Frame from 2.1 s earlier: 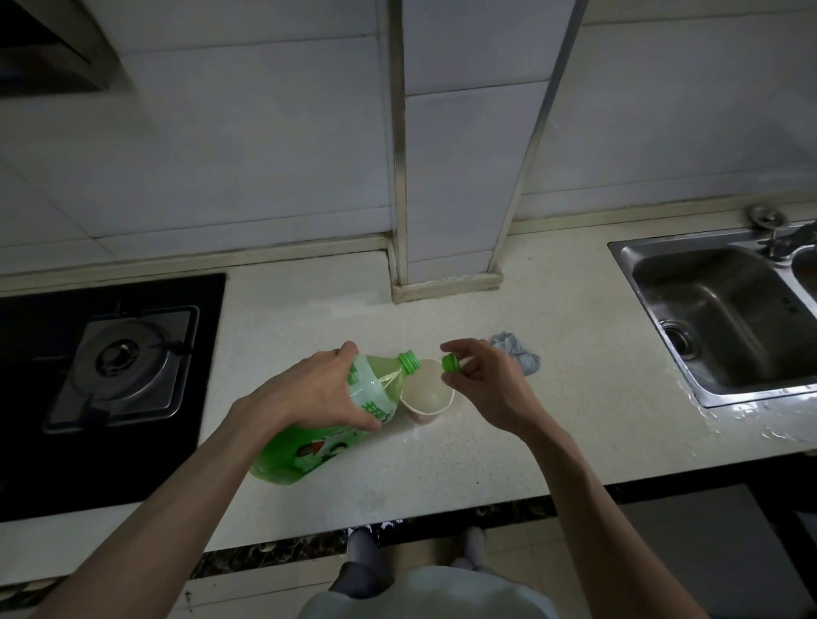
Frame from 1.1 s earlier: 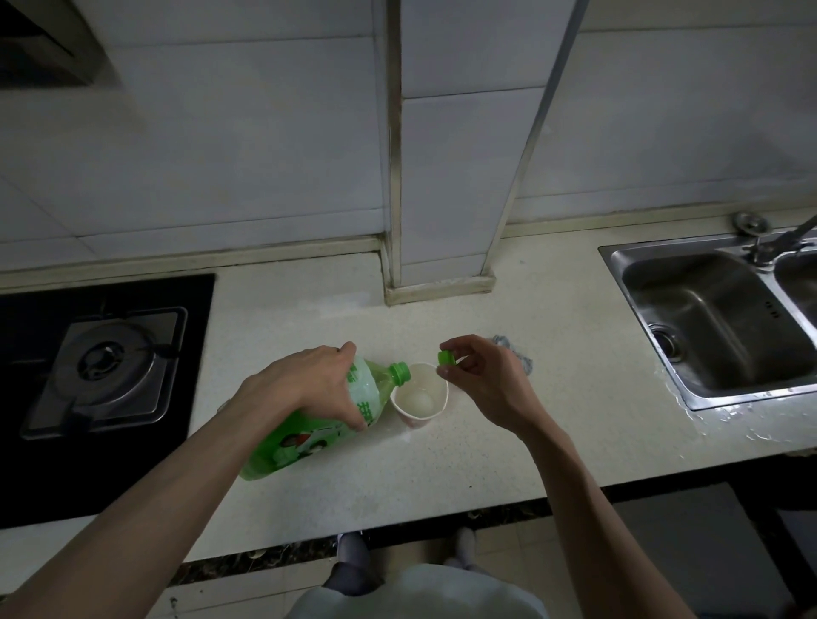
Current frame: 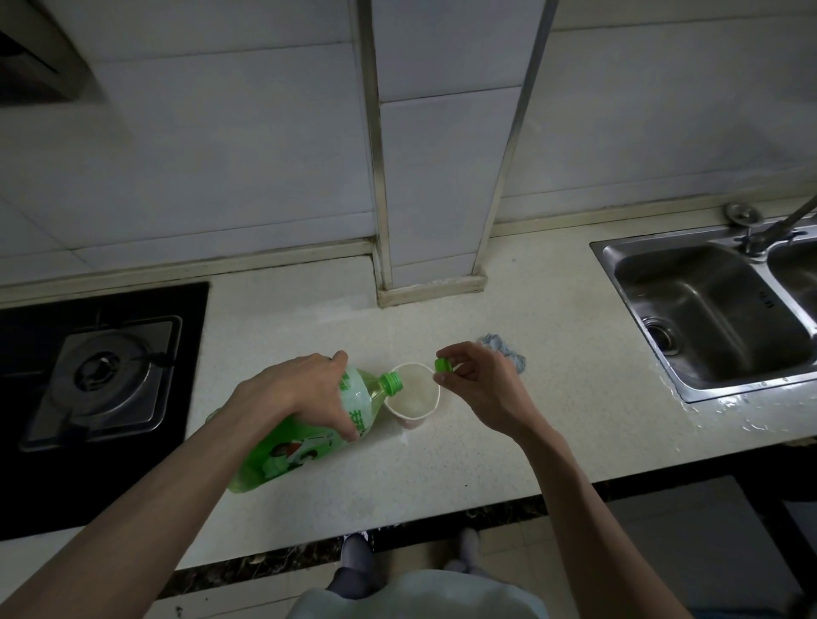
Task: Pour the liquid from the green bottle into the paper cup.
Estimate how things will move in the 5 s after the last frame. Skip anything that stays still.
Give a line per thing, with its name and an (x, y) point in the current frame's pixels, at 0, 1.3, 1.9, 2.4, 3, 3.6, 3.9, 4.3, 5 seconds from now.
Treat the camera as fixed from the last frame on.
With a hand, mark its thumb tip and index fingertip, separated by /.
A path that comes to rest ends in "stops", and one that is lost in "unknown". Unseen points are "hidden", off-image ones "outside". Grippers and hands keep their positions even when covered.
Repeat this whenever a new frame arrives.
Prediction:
large green drink bottle: (310, 433) (306, 440) (307, 440) (310, 437) (305, 437) (303, 438) (303, 438) (304, 438) (328, 407)
green bottle cap: (443, 365) (437, 373) (438, 371) (438, 369) (432, 366) (432, 368) (434, 369) (437, 372) (416, 349)
left hand: (362, 436)/(345, 370) (357, 442)/(340, 377) (360, 442)/(339, 374) (362, 439)/(342, 373) (356, 440)/(337, 373) (354, 442)/(336, 373) (355, 442)/(335, 373) (358, 441)/(337, 372) (374, 419)/(353, 357)
right hand: (435, 374)/(437, 354) (432, 382)/(434, 362) (431, 380)/(433, 360) (431, 378)/(434, 359) (425, 376)/(427, 355) (425, 377)/(427, 356) (427, 378)/(430, 360) (430, 380)/(433, 361) (415, 363)/(413, 337)

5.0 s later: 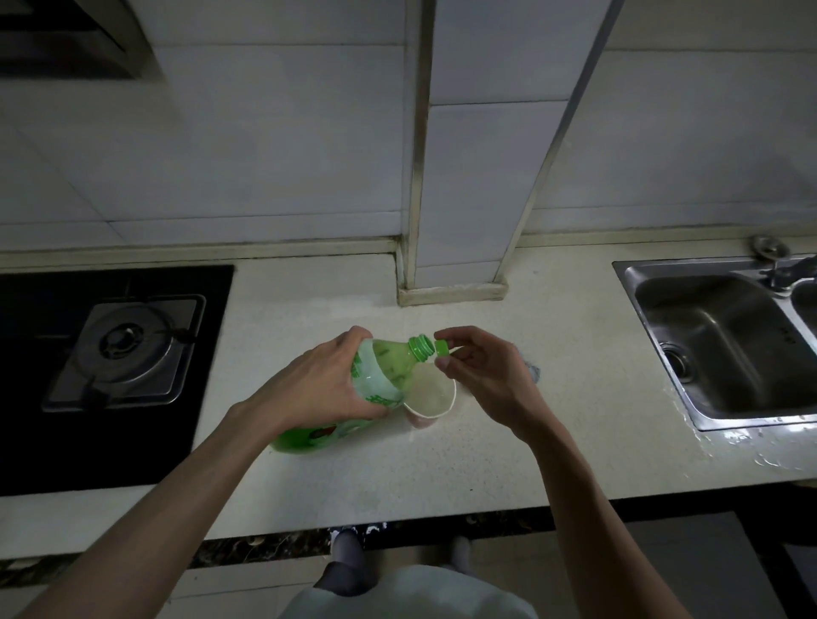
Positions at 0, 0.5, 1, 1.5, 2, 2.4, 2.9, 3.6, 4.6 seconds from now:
large green drink bottle: (352, 396) (324, 398) (295, 402) (280, 386) (260, 394) (267, 359) (254, 355) (276, 355) (358, 347)
green bottle cap: (442, 347) (396, 334) (352, 347) (343, 328) (326, 336) hidden hidden (331, 282) (403, 298)
left hand: (396, 412)/(379, 349) (368, 416)/(357, 340) (335, 422)/(335, 343) (316, 408)/(315, 332) (282, 412)/(307, 344) (299, 379)/(298, 307) (278, 372)/(285, 301) (312, 374)/(299, 299) (387, 378)/(359, 312)
right hand: (440, 361)/(439, 336) (399, 345)/(378, 317) (333, 320)/(375, 360) (328, 334)/(337, 321) (291, 323)/(348, 357) (319, 266)/(350, 304) (283, 247)/(325, 293) (318, 258)/(344, 299) (387, 277)/(409, 324)

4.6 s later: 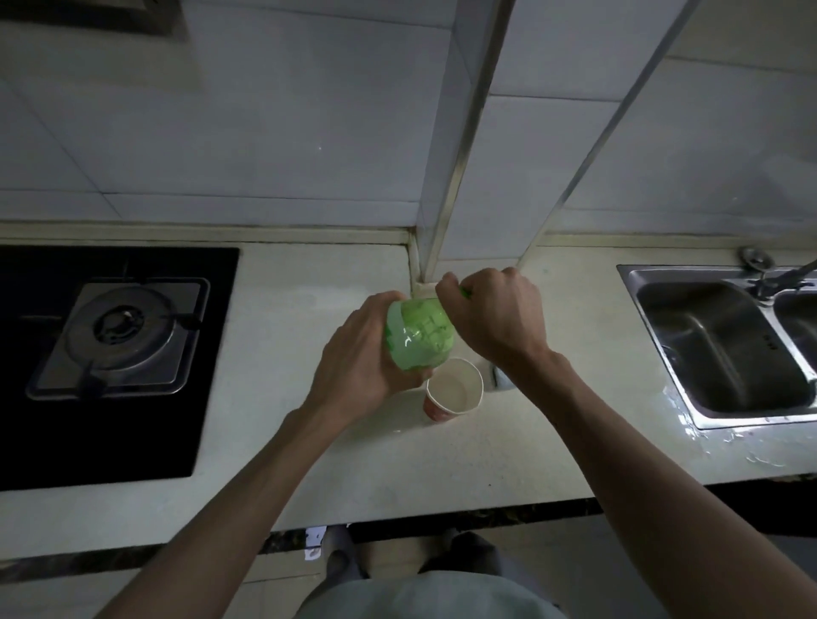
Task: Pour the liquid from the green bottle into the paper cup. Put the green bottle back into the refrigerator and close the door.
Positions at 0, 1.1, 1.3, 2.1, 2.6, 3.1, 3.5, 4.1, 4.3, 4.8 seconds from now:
large green drink bottle: (410, 341) (365, 602) outside hidden hidden hidden hidden hidden hidden hidden
green bottle cap: (463, 292) (294, 487) outside hidden hidden hidden hidden hidden hidden hidden
left hand: (442, 374)/(411, 304) (422, 572)/(269, 541) outside unknown
right hand: (444, 270)/(470, 319) (398, 475)/(360, 491) outside unknown

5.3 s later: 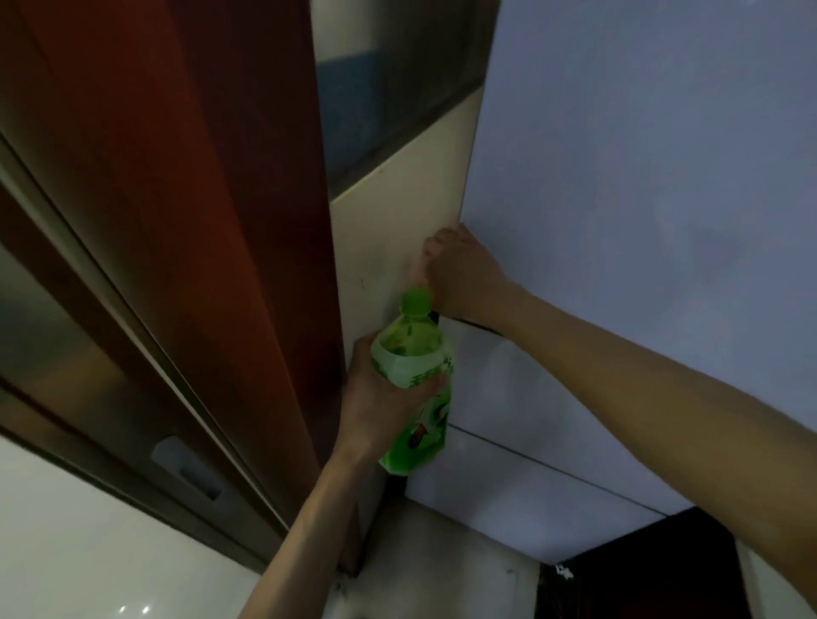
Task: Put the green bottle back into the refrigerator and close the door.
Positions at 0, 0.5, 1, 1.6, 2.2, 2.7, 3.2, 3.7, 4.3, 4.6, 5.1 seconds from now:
large green drink bottle: (412, 385) (416, 398) (380, 483) outside outside outside outside outside (635, 275) (664, 150) outside
green bottle cap: (416, 303) (417, 311) (364, 385) (365, 514) outside outside outside outside (701, 142) (733, 4) outside
upper refrigerator door: (651, 191) (643, 188) (609, 237) (710, 309) outside outside outside outside stops
left hand: (447, 374)/(394, 331) (451, 385)/(398, 343) (418, 470)/(342, 424) outside/(340, 540) outside outside outside outside/(800, 556) (675, 295)/(638, 201) (706, 163)/(658, 81) outside
right hand: (428, 288)/(435, 276) (440, 287)/(446, 248) (425, 366)/(427, 336) outside outside outside outside outside (765, 248)/(756, 234) (796, 106)/(779, 91) outside

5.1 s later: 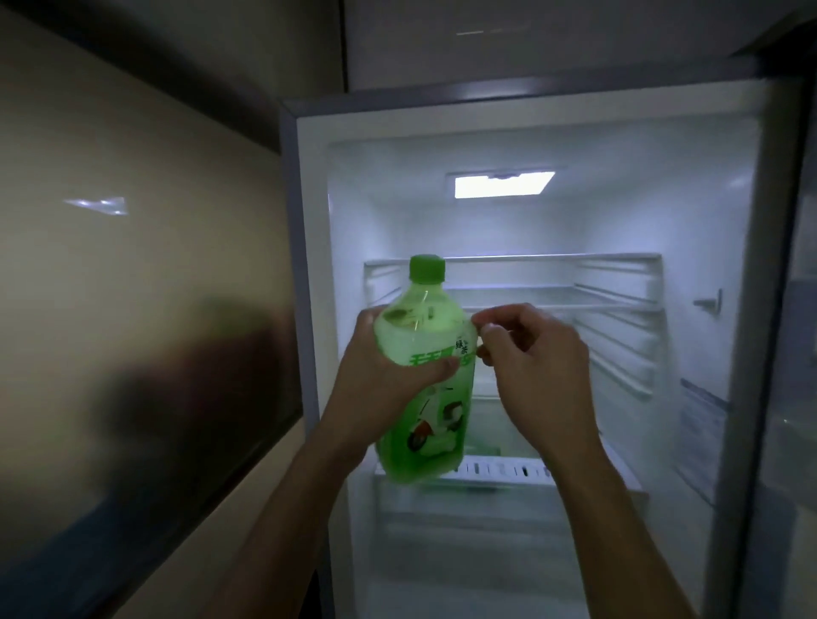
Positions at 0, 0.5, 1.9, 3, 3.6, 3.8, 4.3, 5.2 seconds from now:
large green drink bottle: (425, 375) (435, 221) (410, 230) (403, 236) hidden hidden hidden hidden
green bottle cap: (426, 269) (462, 160) hidden hidden hidden hidden hidden hidden
left hand: (456, 362)/(407, 307) (448, 254)/(438, 165) (403, 238)/(415, 221) (450, 238)/(450, 246) (500, 511)/(483, 511) (516, 569)/(498, 560) outside unknown
right hand: (490, 324)/(472, 318) (485, 236)/(485, 212) (431, 252)/(429, 228) (488, 266)/(476, 269) (524, 454)/(535, 479) (524, 505)/(534, 520) outside unknown

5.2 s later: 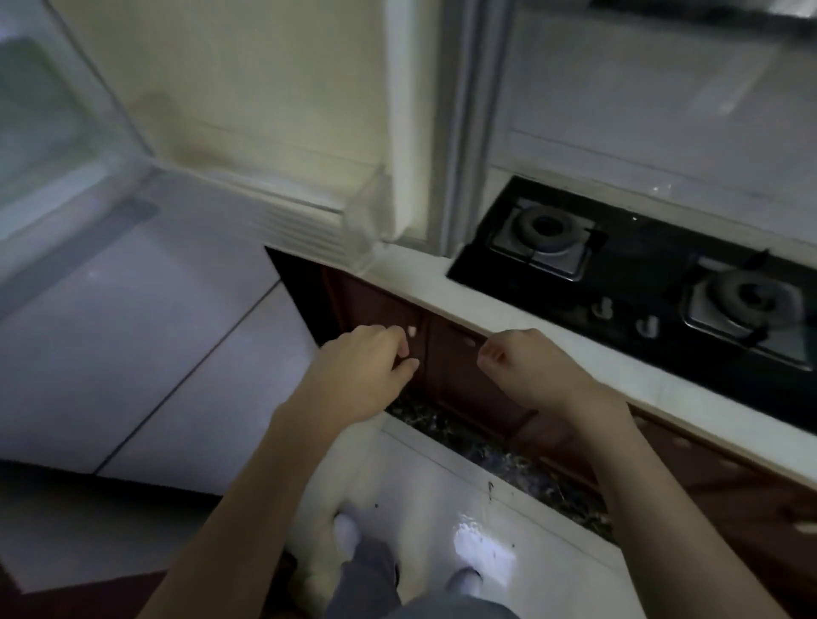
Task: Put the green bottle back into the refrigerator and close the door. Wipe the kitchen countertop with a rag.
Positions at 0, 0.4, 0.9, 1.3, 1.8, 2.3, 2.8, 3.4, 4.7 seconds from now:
left hand: (419, 355)/(405, 351) (663, 442)/(637, 424) outside outside outside outside outside outside outside
right hand: (482, 352)/(483, 364) (739, 456)/(729, 464) outside outside outside outside outside outside outside

